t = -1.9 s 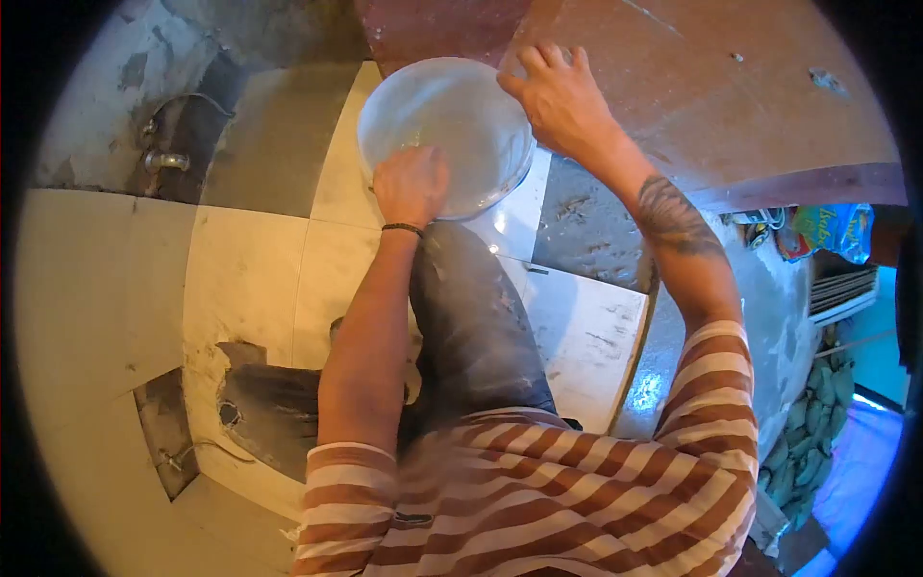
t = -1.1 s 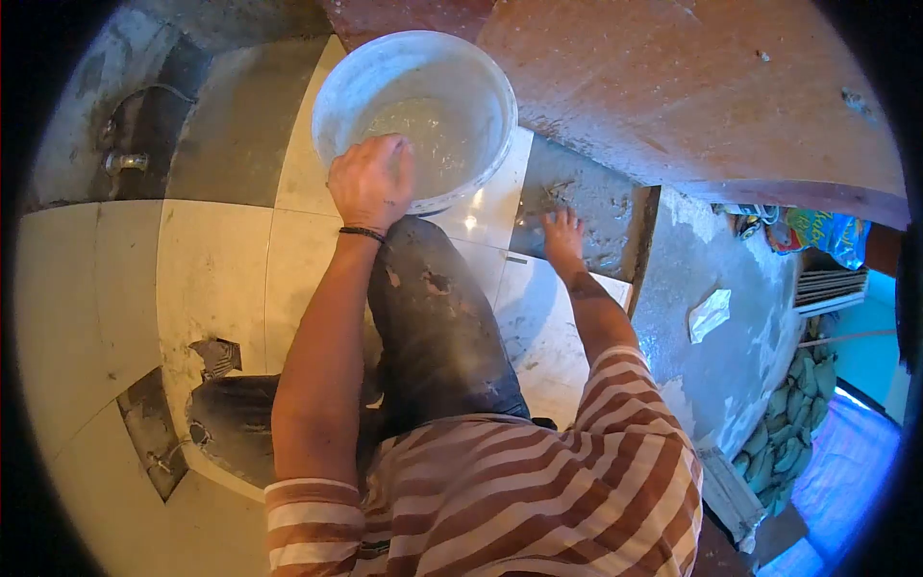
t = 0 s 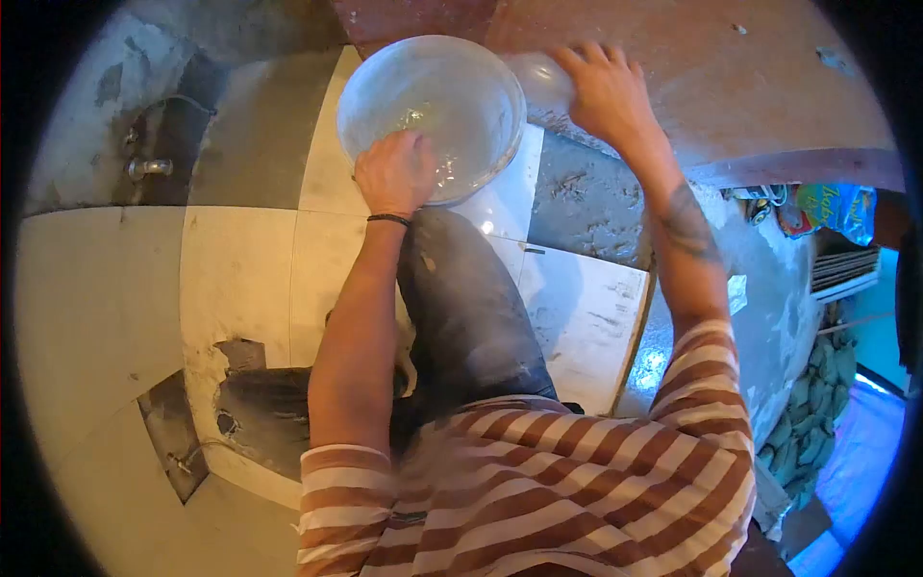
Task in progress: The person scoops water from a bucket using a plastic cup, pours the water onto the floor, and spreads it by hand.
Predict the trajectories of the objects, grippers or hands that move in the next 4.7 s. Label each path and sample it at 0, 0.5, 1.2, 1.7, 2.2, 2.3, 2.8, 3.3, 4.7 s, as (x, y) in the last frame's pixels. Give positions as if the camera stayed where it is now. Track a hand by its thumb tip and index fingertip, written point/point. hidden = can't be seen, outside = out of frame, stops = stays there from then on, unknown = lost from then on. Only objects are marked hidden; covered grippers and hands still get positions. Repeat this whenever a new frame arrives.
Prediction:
clear plastic cup: (541, 82) (572, 207) (550, 120) (556, 95) (568, 205) (545, 232) (575, 152) (505, 67) (486, 82)
right hand: (583, 84)/(553, 48) (574, 222)/(568, 208) (578, 131)/(550, 89) (592, 102)/(573, 61) (575, 222)/(569, 206) (565, 230)/(555, 214) (600, 176)/(587, 127) (552, 69)/(520, 38) (525, 90)/(495, 58)

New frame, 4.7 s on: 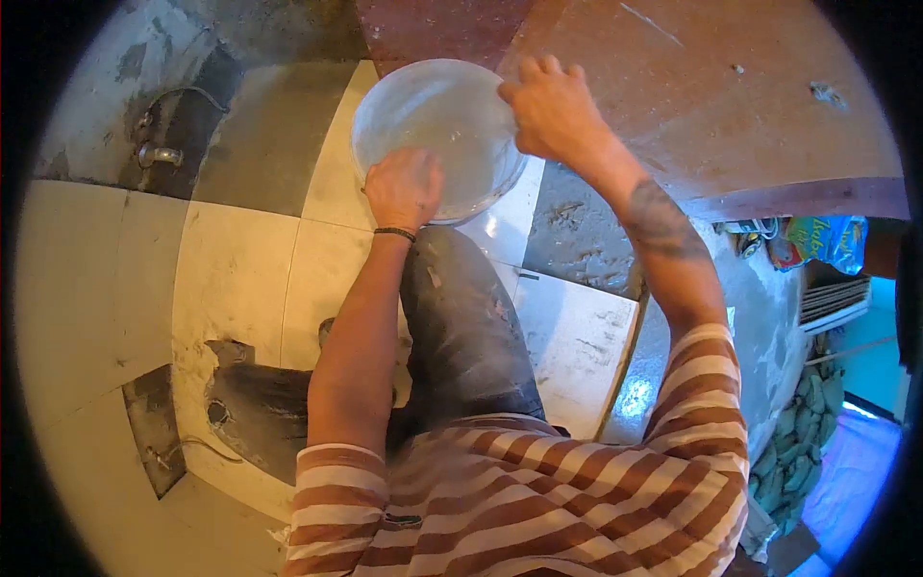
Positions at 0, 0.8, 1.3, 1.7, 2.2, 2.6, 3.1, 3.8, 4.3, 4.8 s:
clear plastic cup: (498, 110) (564, 235) (580, 209) (481, 102) (576, 222) (542, 258) (546, 145) (585, 221) (546, 255) (503, 121)
right hand: (534, 120)/(508, 87) (569, 250)/(563, 233) (592, 235)/(594, 192) (516, 109)/(491, 76) (593, 229)/(589, 210) (557, 263)/(550, 244) (571, 166)/(554, 115) (600, 229)/(595, 206) (564, 263)/(557, 240) (544, 129)/(508, 97)

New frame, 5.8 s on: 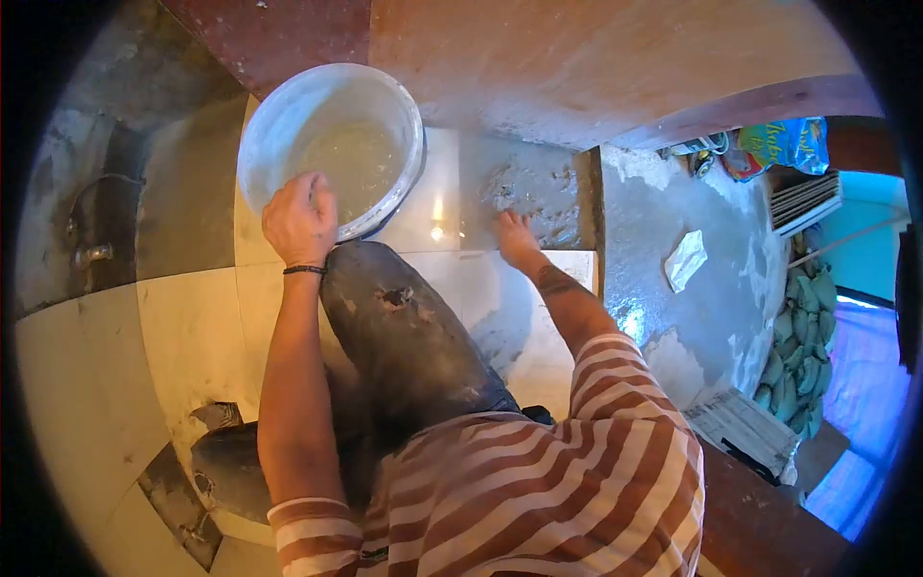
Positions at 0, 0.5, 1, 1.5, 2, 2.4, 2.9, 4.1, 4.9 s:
white plastic bucket: (337, 154) (335, 154) (335, 158) (331, 157) (317, 166) (311, 170) (303, 167) (260, 217) (258, 194)
clear plastic cup: (499, 219) (475, 149) (392, 98) (501, 204) (482, 172) (331, 134) (501, 204) (385, 128) (78, 166)
left hand: (322, 182)/(317, 177) (321, 181)/(316, 180) (320, 181)/(316, 178) (322, 181)/(319, 177) (316, 190)/(310, 187) (316, 185)/(311, 189) (313, 186)/(309, 187) (271, 188)/(254, 163) (242, 186)/(240, 175)
right hand: (505, 231)/(490, 215) (483, 175)/(466, 124) (439, 101)/(410, 68) (507, 222)/(494, 207) (505, 197)/(491, 148) (366, 107)/(321, 101) (520, 201)/(506, 183) (409, 143)/(380, 94) (84, 189)/(70, 143)

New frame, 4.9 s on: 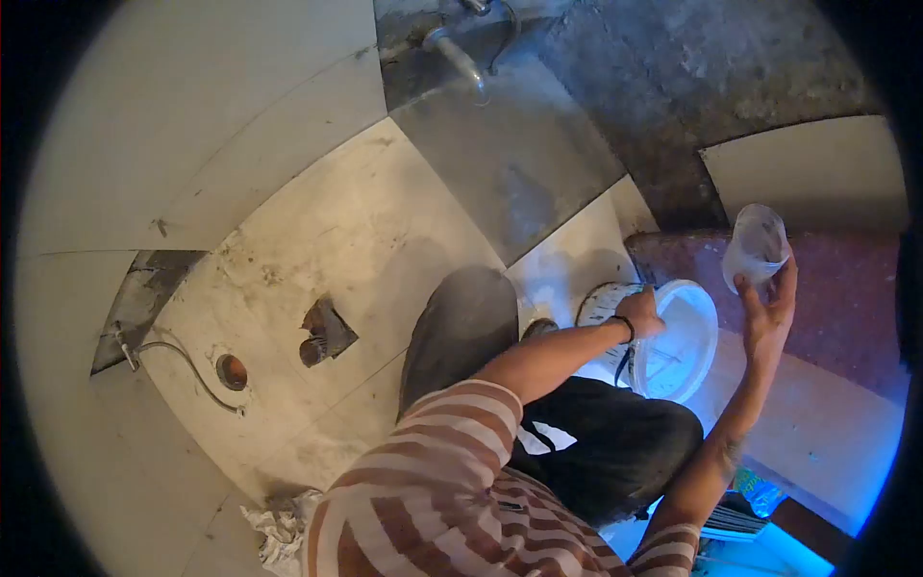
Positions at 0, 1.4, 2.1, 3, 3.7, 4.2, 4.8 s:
white plastic bucket: (656, 339) (532, 362) (208, 462) (212, 437) (222, 441) (207, 452) (196, 455)
clear plastic cup: (757, 248) (730, 337) (181, 477) (148, 454) (139, 462) (130, 466) (114, 470)
left hand: (660, 325)/(647, 295) (423, 428)/(380, 395) (233, 474)/(235, 464) (260, 449)/(260, 435) (281, 445)/(284, 438) (249, 444)/(273, 442) (260, 454)/(267, 442)
right hand: (745, 277)/(778, 240) (781, 335)/(721, 300) (159, 477)/(180, 449) (128, 454)/(152, 428) (122, 467)/(141, 439) (113, 470)/(131, 444) (99, 475)/(115, 446)

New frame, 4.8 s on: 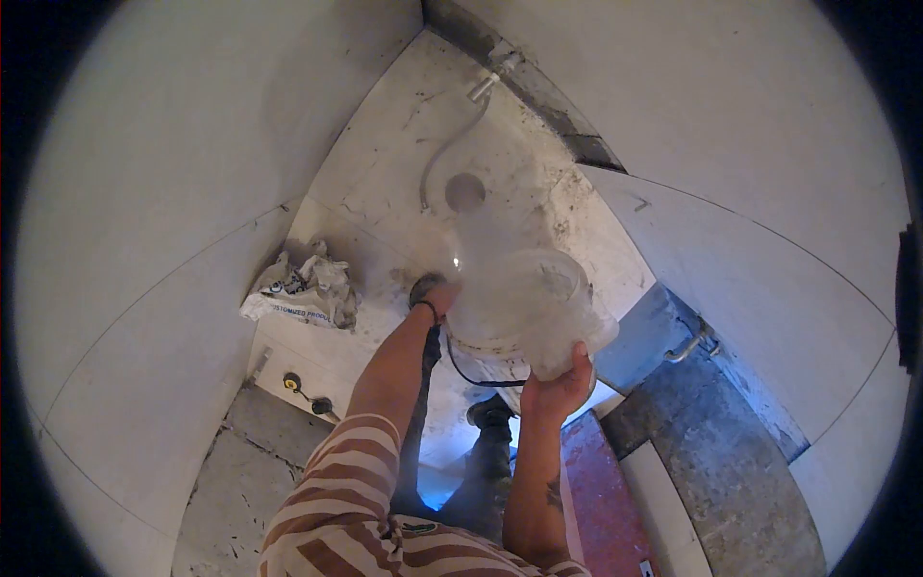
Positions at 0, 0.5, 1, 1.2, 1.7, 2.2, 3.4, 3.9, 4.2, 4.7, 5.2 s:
white plastic bucket: (519, 320) (530, 325) (542, 333) (550, 341) (604, 390) (634, 379) (636, 316) (635, 359) (638, 354) (641, 347) (645, 357)
clear plastic cup: (567, 336) (569, 330) (579, 330) (588, 341) (643, 450) (653, 460) (603, 372) (663, 385) (659, 379) (629, 382) (652, 379)
left hand: (454, 292)/(461, 289) (468, 286)/(471, 293) (472, 310)/(476, 297) (481, 307)/(481, 302) (553, 354)/(551, 347) (607, 363)/(604, 347) (652, 300)/(652, 277) (665, 357)/(674, 335) (666, 352)/(673, 328) (669, 345)/(674, 325) (673, 354)/(679, 332)
right hand: (582, 347)/(578, 321) (572, 344)/(581, 320) (587, 346)/(587, 313) (594, 355)/(592, 322) (649, 471)/(645, 443) (658, 469)/(655, 449) (600, 379)/(609, 371) (654, 392)/(661, 385) (652, 387)/(670, 383) (629, 387)/(638, 386) (641, 386)/(660, 384)

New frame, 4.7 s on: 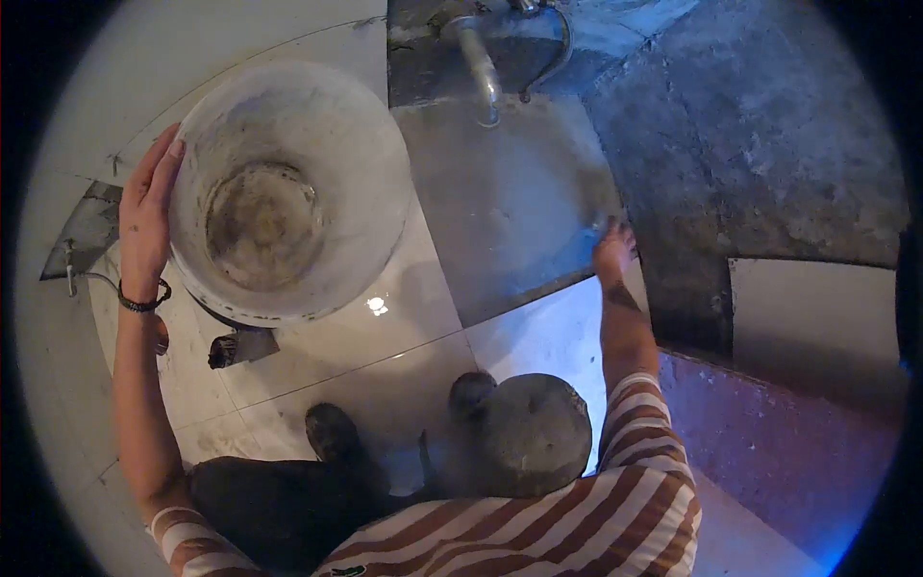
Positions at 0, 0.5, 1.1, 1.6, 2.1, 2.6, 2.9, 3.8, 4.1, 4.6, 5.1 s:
white plastic bucket: (284, 196) (288, 194) (293, 194) (296, 196) (286, 207) (274, 221) (288, 219) (279, 226) (278, 230) (285, 223) (286, 226)
clear plastic cup: (597, 234) (478, 175) (478, 108) (569, 237) (418, 187) (479, 197) (475, 237) (399, 222) (272, 163) (480, 239) (489, 294)
left hand: (173, 148)/(177, 128) (205, 123)/(203, 106) (199, 125)/(199, 109) (197, 130)/(198, 117) (216, 126)/(211, 108) (191, 140)/(188, 120) (203, 132)/(200, 116) (199, 136)/(195, 120) (200, 137)/(200, 116) (192, 133)/(188, 123) (185, 135)/(180, 121)
right hand: (605, 240)/(614, 220) (498, 216)/(500, 154) (517, 136)/(501, 69) (578, 251)/(580, 222) (461, 212)/(413, 163) (511, 225)/(493, 174) (492, 236)/(472, 220) (460, 231)/(383, 188) (301, 181)/(275, 163) (503, 242)/(480, 227) (515, 305)/(495, 280)

